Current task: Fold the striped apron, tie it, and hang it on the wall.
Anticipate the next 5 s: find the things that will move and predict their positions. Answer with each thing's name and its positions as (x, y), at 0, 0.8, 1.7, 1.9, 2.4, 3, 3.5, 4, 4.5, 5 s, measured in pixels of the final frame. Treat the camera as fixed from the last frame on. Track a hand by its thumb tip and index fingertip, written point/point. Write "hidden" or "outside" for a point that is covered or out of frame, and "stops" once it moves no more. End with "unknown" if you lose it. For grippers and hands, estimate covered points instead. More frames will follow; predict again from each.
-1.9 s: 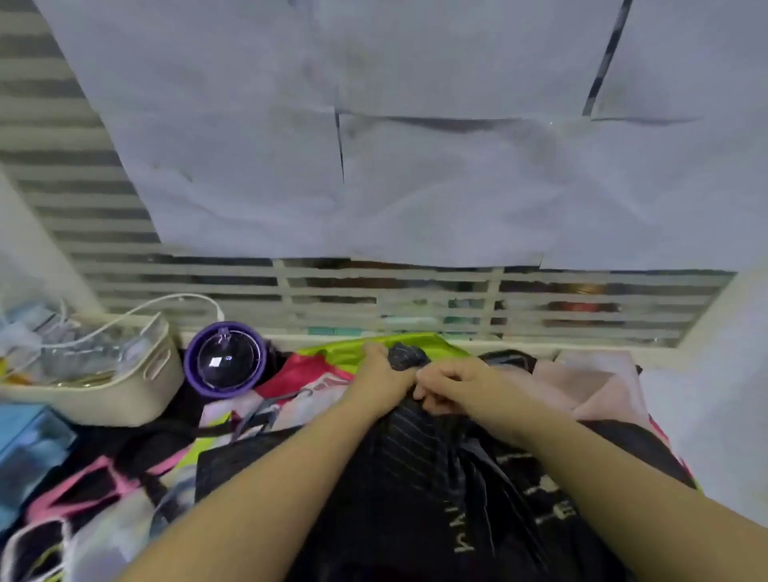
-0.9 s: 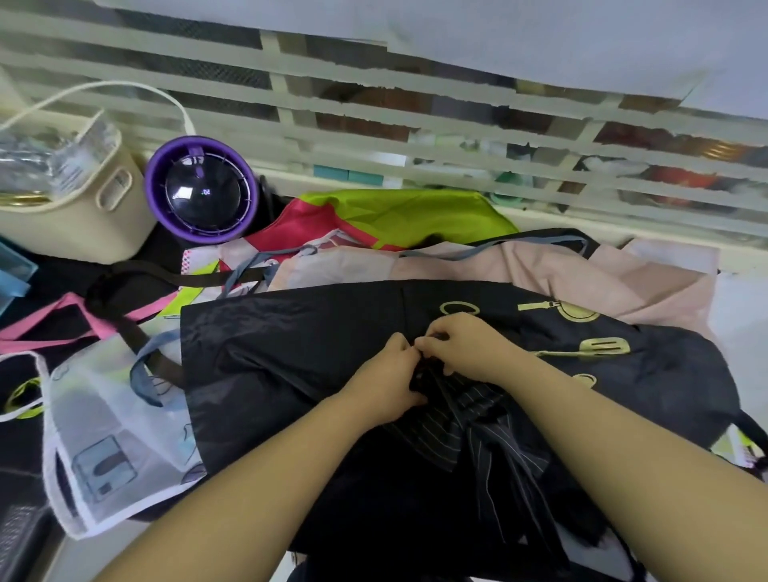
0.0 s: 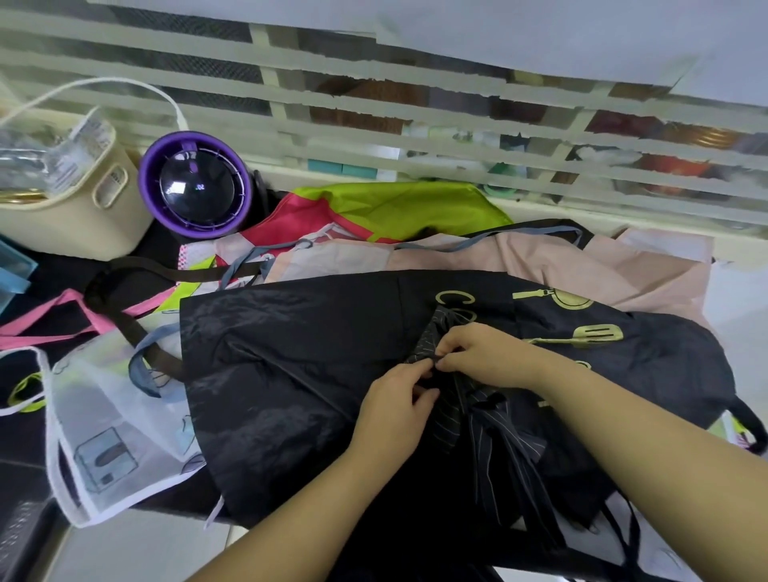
gray striped apron: (456, 398) (468, 398) (453, 390) (450, 379) (452, 384) (457, 396) stops
left hand: (436, 382)/(438, 348) (451, 364)/(445, 364) (435, 354)/(423, 376) (419, 368)/(407, 386) (436, 359)/(427, 366) (450, 375)/(442, 383) (456, 354)/(456, 339) (454, 350)/(457, 352) (464, 360)/(458, 354) (456, 365)/(458, 358)
right hand: (434, 358)/(436, 366) (434, 356)/(434, 370) (445, 341)/(447, 339) (466, 331)/(468, 331) (446, 336)/(441, 332) (449, 374)/(446, 341) (471, 367)/(461, 339) (456, 358)/(463, 336) (458, 354)/(466, 346) (460, 364)/(466, 357)

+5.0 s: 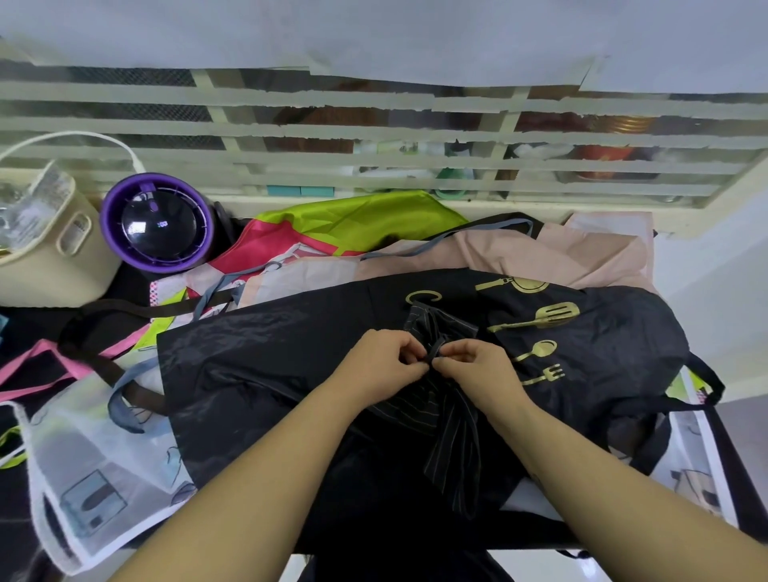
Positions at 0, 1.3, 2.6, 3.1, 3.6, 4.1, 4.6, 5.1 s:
gray striped apron: (432, 390) (423, 390) (431, 391) (426, 393) (423, 384) (445, 374) (366, 179) outside
left hand: (427, 361)/(428, 354) (404, 359)/(416, 358) (409, 358)/(418, 348) (391, 377)/(404, 372) (387, 380)/(401, 380) (438, 371)/(399, 332) (358, 160)/(356, 151) outside
right hand: (431, 360)/(435, 352) (418, 360)/(415, 345) (408, 358)/(408, 356) (417, 368)/(410, 357) (429, 351)/(419, 344) (442, 422)/(462, 389) (547, 161)/(545, 138) unknown

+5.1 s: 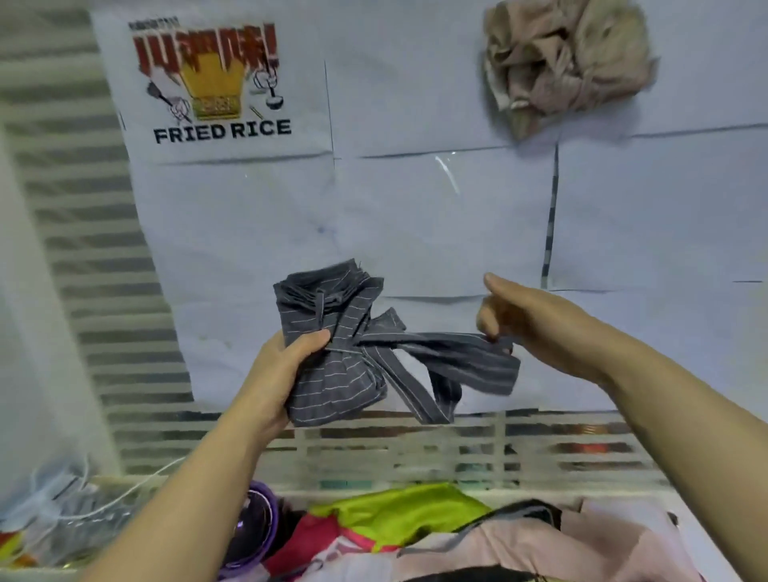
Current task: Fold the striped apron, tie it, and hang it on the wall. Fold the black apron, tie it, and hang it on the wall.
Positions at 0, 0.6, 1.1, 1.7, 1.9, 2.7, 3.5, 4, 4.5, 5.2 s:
gray striped apron: (342, 346) (342, 244) (328, 220) (314, 223) (316, 210) (573, 60) outside outside outside hidden
left hand: (332, 334)/(335, 326) (342, 250)/(330, 221) (325, 237)/(316, 209) (321, 238)/(312, 214) (315, 237)/(315, 219) (551, 29)/(570, 13) outside outside outside (402, 575)/(421, 571)
right hand: (473, 273)/(491, 330) (381, 303)/(374, 274) (428, 281)/(418, 268) (473, 247)/(452, 238) (474, 157)/(468, 129) (569, 16)/outside outside outside outside outside

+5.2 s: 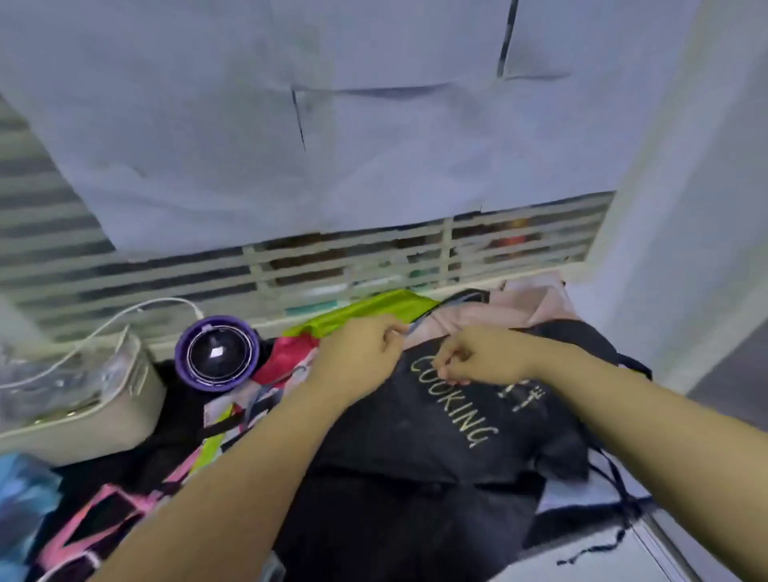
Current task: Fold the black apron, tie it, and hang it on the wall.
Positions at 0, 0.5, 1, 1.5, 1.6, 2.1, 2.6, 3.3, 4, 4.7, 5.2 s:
black COOKING apron: (438, 426) (428, 443) (433, 444) (482, 423) (493, 403) (466, 350) (355, 259) (112, 230) (77, 261) (381, 297) (349, 240)
left hand: (397, 332)/(410, 329) (376, 493)/(377, 452) (369, 452)/(368, 451) (405, 379)/(409, 349) (381, 338)/(368, 285) (352, 258)/(353, 252) outside/(225, 9) outside outside (238, 207)/(183, 180) (207, 106)/(153, 107)
right hand: (443, 369)/(444, 375) (502, 478)/(485, 449) (521, 428)/(525, 432) (526, 254)/(500, 244) (576, 211)/(514, 205) (573, 70)/(545, 85) (609, 27)/(616, 36) (399, 194)/(389, 191) (202, 189)/(266, 192) (451, 151)/(543, 97) (527, 112)/(543, 120)

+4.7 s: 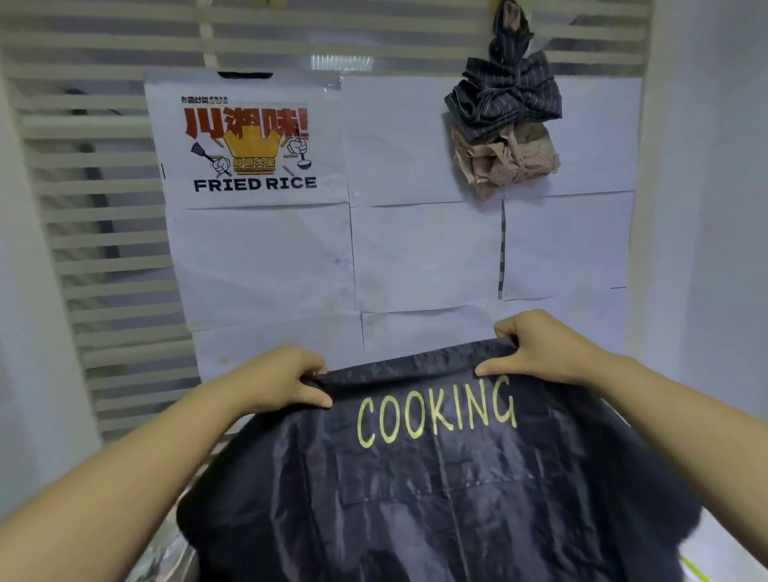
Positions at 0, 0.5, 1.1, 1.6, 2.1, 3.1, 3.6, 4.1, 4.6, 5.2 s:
black COOKING apron: (438, 474) (413, 432) (387, 431) (358, 407) (372, 447) (376, 482) (387, 464) (448, 469) (468, 446) (437, 433)
left hand: (335, 403)/(306, 387) (328, 344)/(299, 346) (278, 268)/(303, 259) (298, 205)/(311, 194) (251, 246)/(264, 232) (338, 302)/(354, 313) (303, 310)/(313, 322) (314, 361)/(322, 364) (361, 342)/(354, 325) (330, 282)/(339, 283)
right hand: (473, 372)/(523, 345) (518, 343)/(529, 348) (485, 409)/(510, 423) (386, 463)/(384, 444) (431, 435)/(407, 446) (439, 469)/(454, 401) (453, 404)/(472, 375) (499, 380)/(544, 365) (530, 355)/(520, 297) (517, 353)/(537, 344)

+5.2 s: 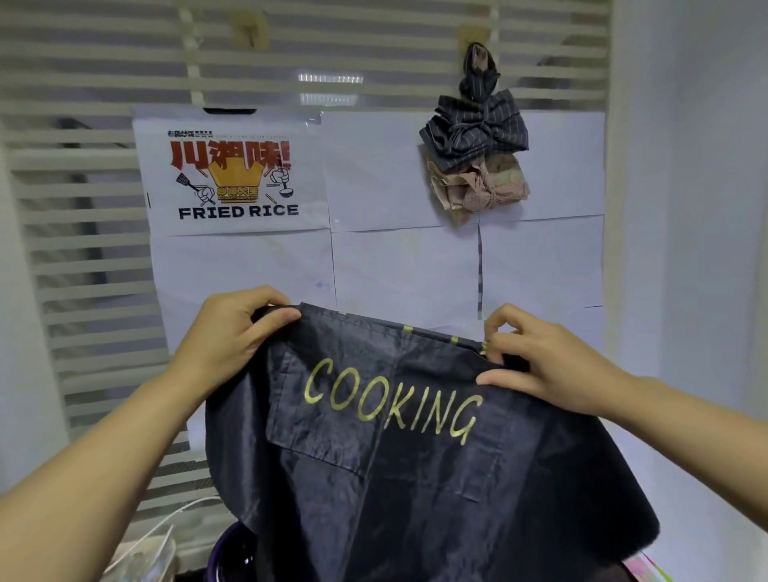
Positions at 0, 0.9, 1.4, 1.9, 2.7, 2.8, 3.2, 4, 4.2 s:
black COOKING apron: (402, 456) (416, 481) (439, 438) outside outside outside outside outside outside
left hand: (302, 309)/(309, 311) (285, 398)/(279, 396) (277, 352)/(288, 353) outside outside outside outside outside/(328, 562) outside/(332, 568)
right hand: (479, 376)/(500, 366) (530, 382)/(537, 378) (582, 341)/(558, 334) outside outside outside (636, 575)/(628, 559) (578, 539)/(583, 535) (541, 537)/(539, 524)

